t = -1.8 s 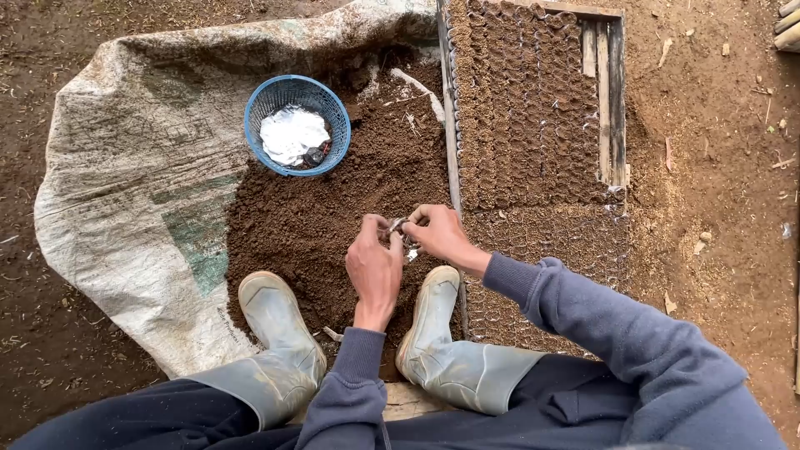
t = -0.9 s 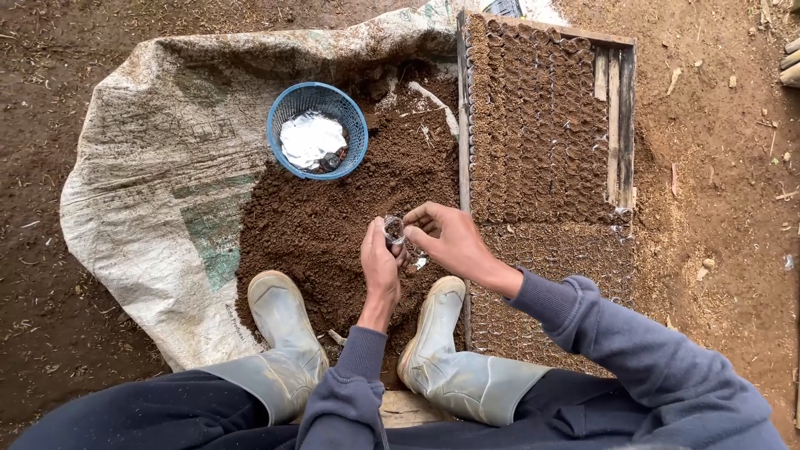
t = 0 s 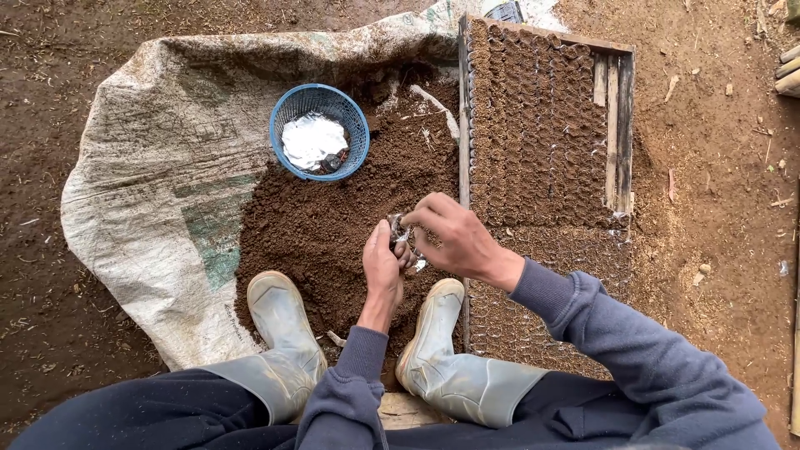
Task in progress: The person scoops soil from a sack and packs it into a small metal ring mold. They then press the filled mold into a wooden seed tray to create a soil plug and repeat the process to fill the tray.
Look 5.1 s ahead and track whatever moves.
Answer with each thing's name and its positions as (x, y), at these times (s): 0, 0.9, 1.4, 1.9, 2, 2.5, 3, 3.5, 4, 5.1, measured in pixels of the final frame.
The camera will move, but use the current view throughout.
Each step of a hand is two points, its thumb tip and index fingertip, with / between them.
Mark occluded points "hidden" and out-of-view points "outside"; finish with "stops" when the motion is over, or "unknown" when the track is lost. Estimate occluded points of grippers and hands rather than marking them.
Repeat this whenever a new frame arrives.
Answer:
small clear plastic seedling sleeve: (398, 231) (348, 218) (387, 227) (395, 235) (396, 235) (404, 235) stops
left hand: (381, 220)/(404, 229) (327, 212)/(356, 211) (370, 219)/(396, 221) (379, 227)/(403, 230) (380, 227)/(403, 230) (388, 228)/(408, 235) (388, 228)/(404, 234) (389, 226)/(403, 237) stops
right hand: (419, 227)/(409, 225) (337, 233)/(328, 229) (420, 236)/(417, 228) (437, 212)/(433, 213) (436, 213)/(437, 217) (420, 238)/(413, 235) (417, 234)/(413, 229) (418, 233)/(413, 225) (417, 232)/(412, 225) (411, 232)/(403, 229)

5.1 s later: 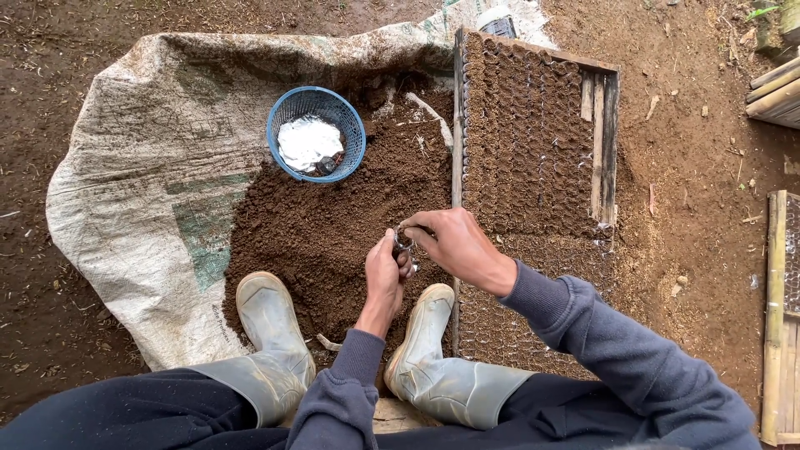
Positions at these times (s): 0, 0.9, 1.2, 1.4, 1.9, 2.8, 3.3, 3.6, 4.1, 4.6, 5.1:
small clear plastic seedling sleeve: (402, 240) (406, 236) (402, 233) (402, 235) (406, 240) (348, 215) (384, 225) (400, 231) (419, 240) (420, 237) (426, 231)
left hand: (388, 227)/(399, 244) (391, 228)/(414, 234) (384, 225)/(410, 235) (387, 223)/(409, 236) (393, 225)/(415, 239) (322, 207)/(357, 207) (365, 218)/(391, 215) (380, 219)/(406, 222) (400, 227)/(424, 233) (400, 228)/(424, 237) (405, 223)/(421, 221)
right hand: (411, 235)/(403, 232) (426, 236)/(418, 228) (410, 248)/(413, 236) (416, 245)/(418, 239) (416, 233)/(413, 226) (365, 243)/(350, 253) (394, 249)/(387, 248) (441, 235)/(433, 227) (438, 239)/(429, 232) (443, 231)/(426, 221) (436, 222)/(431, 218)

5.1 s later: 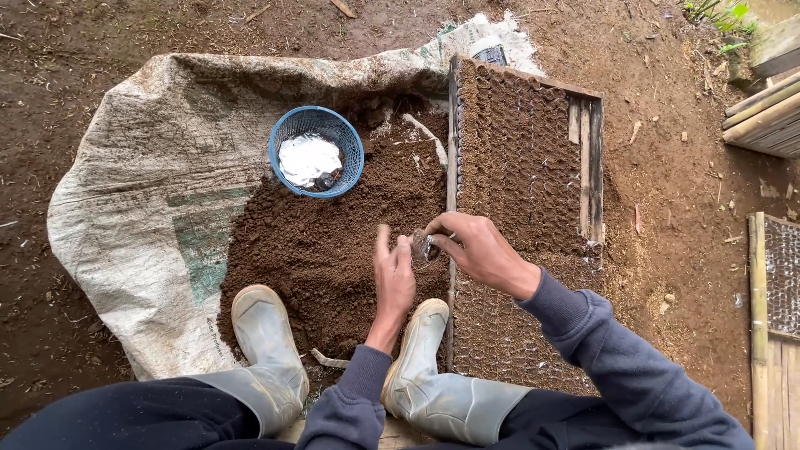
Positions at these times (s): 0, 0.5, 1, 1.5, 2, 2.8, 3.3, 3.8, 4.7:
small clear plastic seedling sleeve: (422, 246) (414, 252) (387, 234) (376, 231) (391, 246) (409, 252) (409, 252) (413, 239) (413, 243)
left hand: (402, 238)/(418, 236) (395, 242)/(417, 254) (364, 226)/(392, 233) (354, 226)/(376, 238) (370, 230)/(388, 250) (392, 237)/(412, 259) (393, 232)/(407, 256) (396, 240)/(418, 238) (415, 247)/(418, 228)
right hand: (433, 238)/(427, 234) (423, 248)/(419, 243) (416, 234)/(418, 232) (380, 276)/(382, 272) (423, 267)/(420, 259) (424, 250)/(417, 244) (412, 245)/(408, 238) (422, 243)/(425, 237) (431, 254)/(430, 243)

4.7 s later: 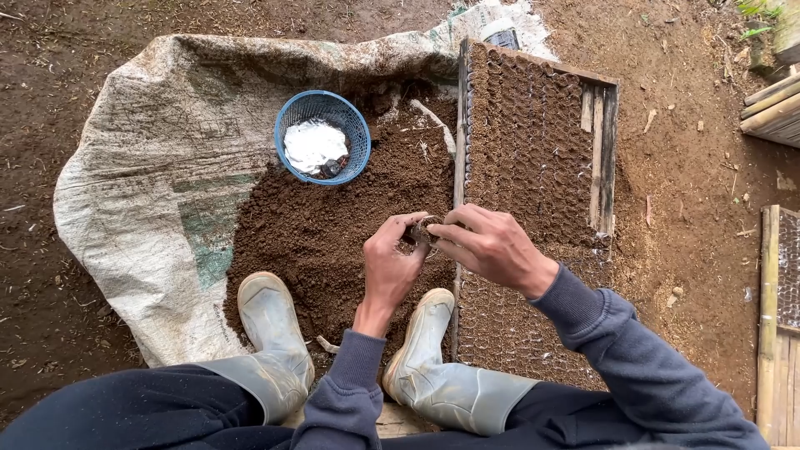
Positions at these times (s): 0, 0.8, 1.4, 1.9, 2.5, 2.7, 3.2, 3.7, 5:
left hand: (423, 237)/(426, 218) (424, 233)/(419, 216) (422, 235)/(424, 218) (432, 240)/(429, 230) (435, 241)/(430, 222) (432, 240)/(429, 223) (434, 237)/(431, 224) (426, 238)/(426, 221) (436, 248)/(424, 221)
right hand: (439, 245)/(438, 234) (432, 231)/(433, 226) (444, 222)/(443, 210) (447, 226)/(442, 221) (450, 235)/(449, 232) (440, 247)/(443, 234) (437, 243)/(437, 239) (434, 243)/(433, 234) (446, 243)/(440, 237)

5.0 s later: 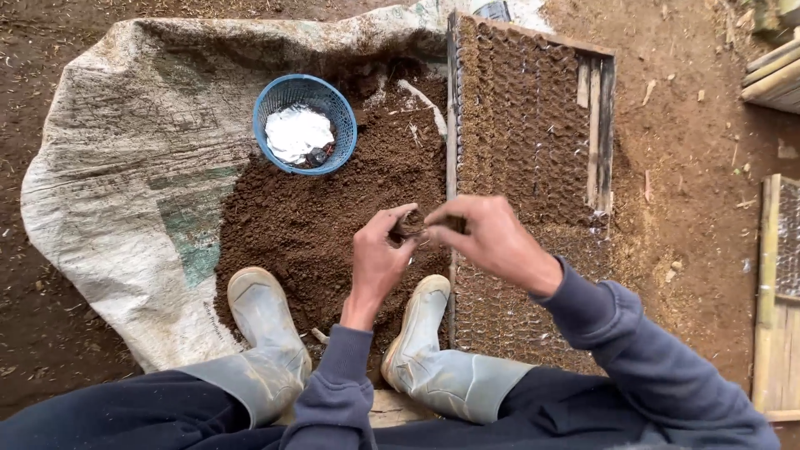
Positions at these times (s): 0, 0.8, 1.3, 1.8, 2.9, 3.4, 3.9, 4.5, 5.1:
small clear plastic seedling sleeve: (409, 226) (417, 229) (423, 236) (426, 233) (422, 232) (415, 225) (414, 222) (416, 227) (427, 224)
left hand: (427, 237)/(414, 209) (433, 234)/(424, 216) (431, 247)/(434, 219) (432, 246)/(429, 227) (431, 239)/(431, 226) (421, 232)/(419, 212) stops
right hand: (437, 233)/(430, 226) (422, 229)/(426, 203) (437, 200)/(435, 196) (432, 223)/(432, 217) (433, 229)/(431, 225) (432, 236)/(431, 225) (429, 223)/(429, 221) (422, 238)/(421, 214) (427, 242)/(426, 192)

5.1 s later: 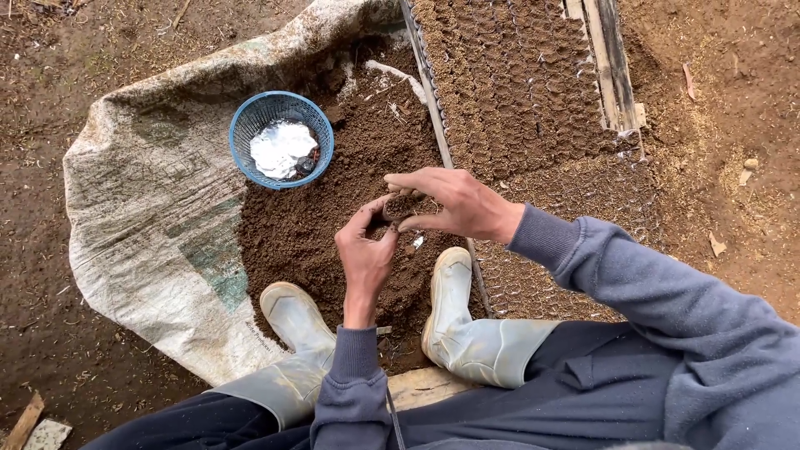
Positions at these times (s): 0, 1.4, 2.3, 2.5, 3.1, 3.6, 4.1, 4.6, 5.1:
small clear plastic seedling sleeve: (398, 209) (494, 155) (622, 111) (618, 114) (607, 126) stops
small crumpled silvery plastic sleeve: (419, 240) (419, 240) (419, 240) (419, 240) (419, 240) (419, 240) (415, 219) (381, 138) (391, 151)
left hand: (408, 215)/(394, 201) (432, 219)/(410, 189) (415, 224)/(405, 206) (413, 223)/(404, 206) (377, 170)/(373, 160) (343, 124)/(324, 92) (344, 168)/(331, 126) (398, 162)/(364, 125) (372, 135)/(372, 141)
right hand: (401, 227)/(386, 178) (489, 152)/(476, 152) (615, 109)/(607, 106) (613, 113)/(603, 109) (613, 96)/(613, 88) (415, 202)/(416, 201) (412, 220)/(417, 225) (385, 138)/(385, 131) (409, 128)/(394, 131)

